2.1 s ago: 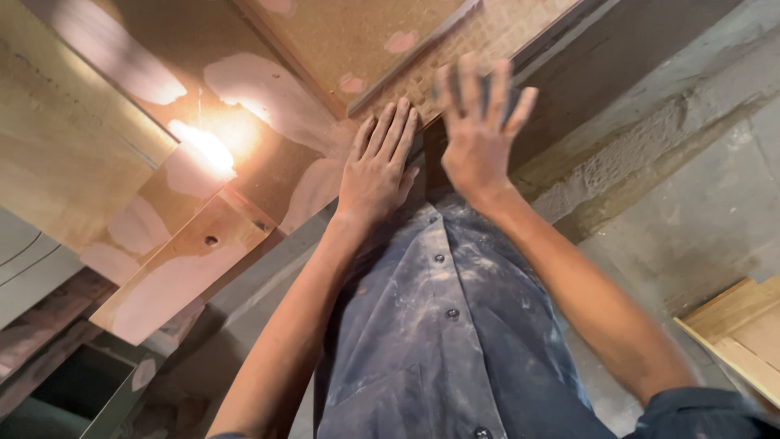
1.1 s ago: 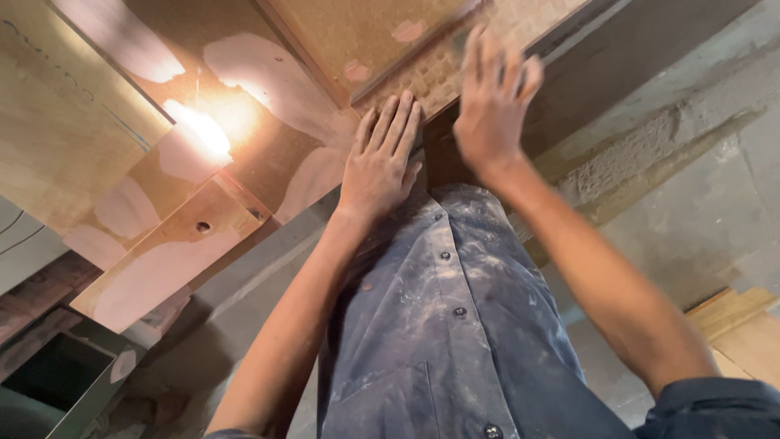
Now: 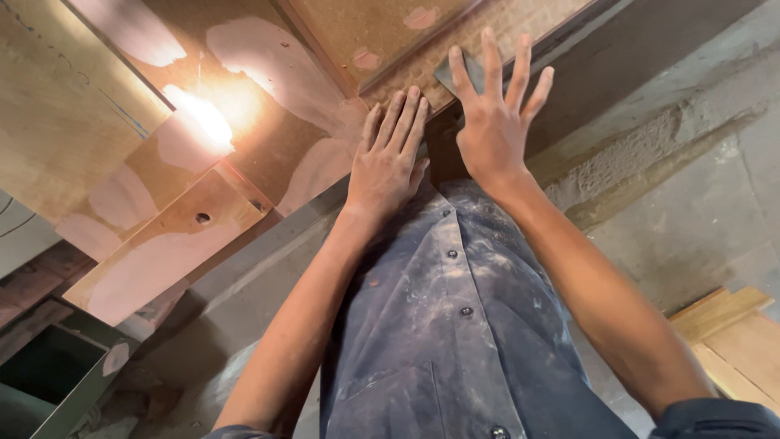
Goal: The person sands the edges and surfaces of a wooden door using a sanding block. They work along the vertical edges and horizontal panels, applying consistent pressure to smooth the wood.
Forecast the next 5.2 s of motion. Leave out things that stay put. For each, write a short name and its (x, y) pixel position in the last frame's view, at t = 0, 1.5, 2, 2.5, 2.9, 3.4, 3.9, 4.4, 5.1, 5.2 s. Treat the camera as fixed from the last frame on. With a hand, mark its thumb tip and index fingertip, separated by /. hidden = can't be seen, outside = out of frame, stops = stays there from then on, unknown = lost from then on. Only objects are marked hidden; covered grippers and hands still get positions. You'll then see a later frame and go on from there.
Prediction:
grey sanding block: (464, 76) (451, 116) (489, 84) (484, 97) (496, 90) (495, 88) (448, 129) (432, 129) (430, 106) (437, 111)
left hand: (423, 160)/(423, 98) (408, 169)/(405, 109) (409, 172)/(405, 112) (406, 175)/(401, 115) (409, 176)/(404, 113) (407, 174)/(402, 111) (404, 185)/(394, 125) stops
right hand: (490, 119)/(458, 58) (477, 132)/(437, 85) (490, 120)/(486, 67) (494, 119)/(482, 64) (503, 118)/(493, 68) (492, 122)/(482, 69) (454, 151)/(430, 106) (435, 150)/(420, 98) (440, 143)/(427, 85) (441, 145)/(428, 86)

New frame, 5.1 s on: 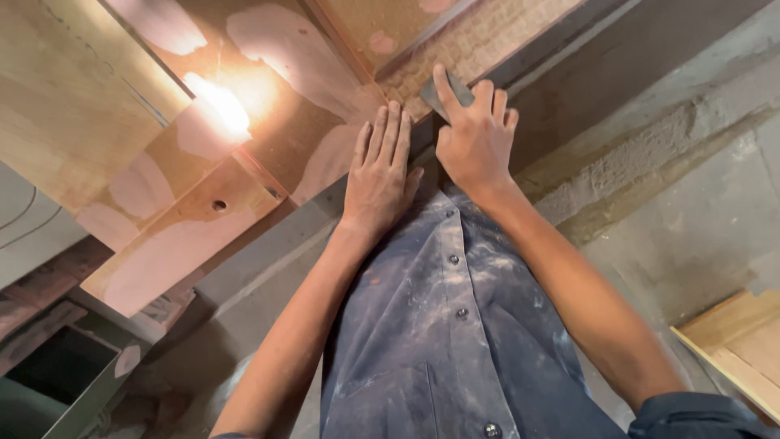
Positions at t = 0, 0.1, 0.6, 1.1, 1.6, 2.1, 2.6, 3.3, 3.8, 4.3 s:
grey sanding block: (447, 95) (454, 101) (447, 88) (441, 108) (426, 99) (419, 103) (410, 117) (405, 115) (444, 75) (511, 43)
left hand: (419, 175)/(405, 115) (418, 173)/(406, 114) (417, 169)/(407, 115) (416, 171)/(406, 115) (413, 166)/(402, 118) (410, 166)/(395, 124) (392, 157)/(375, 121) (398, 160)/(379, 124) (430, 158)/(414, 112) (459, 139)/(445, 84)
right hand: (457, 133)/(445, 74) (458, 136)/(445, 76) (456, 123)/(443, 71) (433, 118)/(427, 79) (419, 122)/(417, 84) (414, 128)/(408, 96) (403, 133)/(393, 98) (407, 144)/(391, 105) (455, 89)/(433, 51) (503, 72)/(480, 32)

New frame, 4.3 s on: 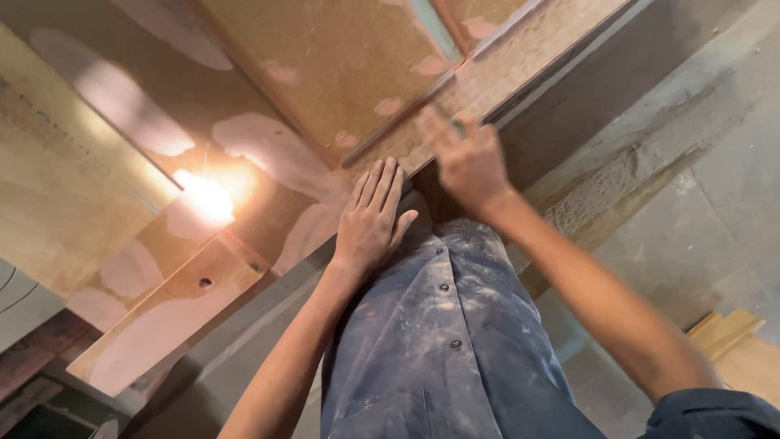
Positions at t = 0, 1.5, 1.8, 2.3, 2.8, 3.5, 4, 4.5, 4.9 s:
grey sanding block: (451, 130) outside outside outside outside outside outside outside outside
left hand: (415, 211)/(399, 168) outside outside (654, 14)/outside (655, 18)/outside (654, 18)/outside (634, 28)/outside (637, 24)/outside outside
right hand: (448, 152)/(424, 124) outside outside outside outside outside outside outside outside

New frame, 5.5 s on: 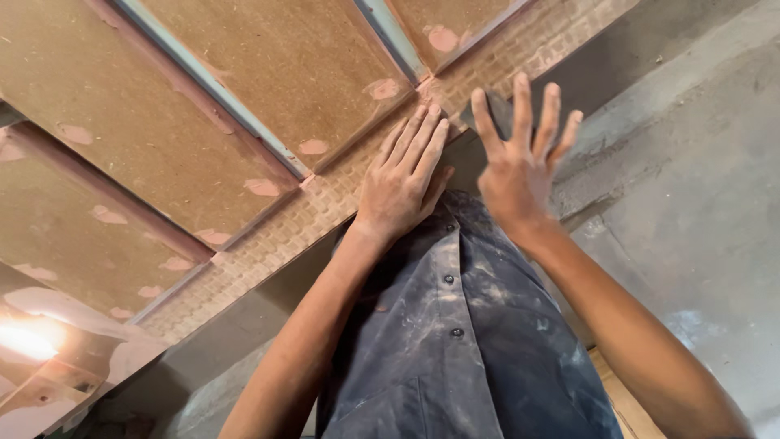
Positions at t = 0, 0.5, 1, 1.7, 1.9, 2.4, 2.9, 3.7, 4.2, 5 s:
grey sanding block: (492, 116) (503, 106) (501, 77) (463, 99) (533, 57) (522, 65) (526, 74) (509, 82) (520, 73) (513, 76)
left hand: (450, 168)/(444, 119) (458, 163)/(454, 105) (467, 154)/(462, 96) (428, 170)/(433, 127) (440, 166)/(444, 124) (463, 130)/(461, 81) (451, 148)/(449, 100) (454, 149)/(447, 99) (455, 152)/(445, 101) (448, 159)/(414, 100)
right hand: (507, 142)/(472, 86) (519, 129)/(481, 73) (515, 123)/(490, 59) (466, 120)/(446, 81) (536, 74)/(503, 37) (521, 85)/(496, 45) (501, 75)/(480, 60) (493, 74)/(484, 53) (492, 82)/(490, 59) (463, 94)/(458, 77)

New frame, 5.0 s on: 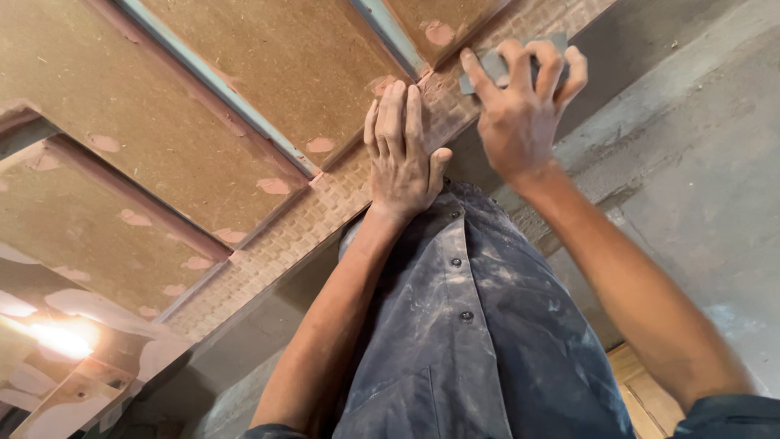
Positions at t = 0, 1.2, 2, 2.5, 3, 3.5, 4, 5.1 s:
grey sanding block: (512, 65) (576, 17) outside (581, 20) (568, 35) outside (598, 6) (595, 68)
left hand: (450, 148)/(415, 92) (519, 100)/(513, 41) (515, 98)/(507, 42) (498, 97)/(500, 42) (501, 95)/(503, 41) (500, 97)/(504, 43) (500, 96)/(502, 42) (492, 100)/(500, 43)
right hand: (463, 86)/(458, 70) (571, 17)/outside (586, 10)/outside (547, 35)/(522, 24) (553, 25)/(525, 17) (603, 8)/outside (584, 14)/outside (586, 70)/(549, 58)

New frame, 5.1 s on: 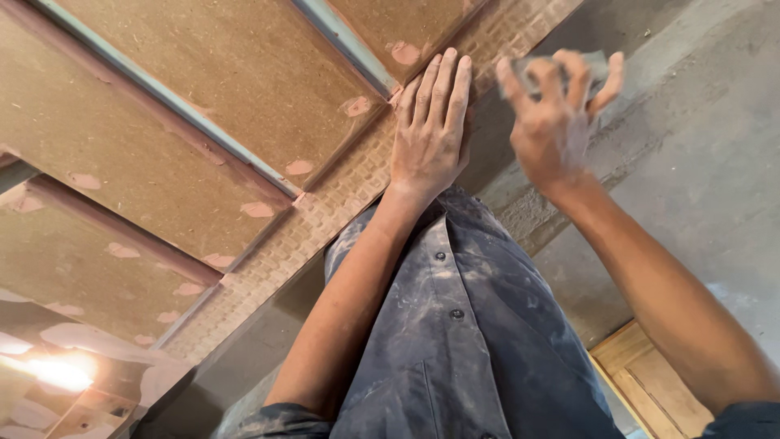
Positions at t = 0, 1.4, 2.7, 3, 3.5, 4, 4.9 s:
grey sanding block: (558, 73) (569, 69) (572, 31) (561, 22) outside outside outside
left hand: (462, 112)/(462, 59) (465, 111)/(466, 61) (475, 109)/(472, 59) (476, 107)/(473, 55) (479, 97)/(477, 47) (508, 77)/(503, 23) (540, 53)/outside
right hand: (550, 76)/(514, 66) (547, 87)/(514, 58) (554, 46)/(524, 25) (540, 39)/(512, 14) (569, 4)/outside (587, 5)/outside (583, 18)/outside

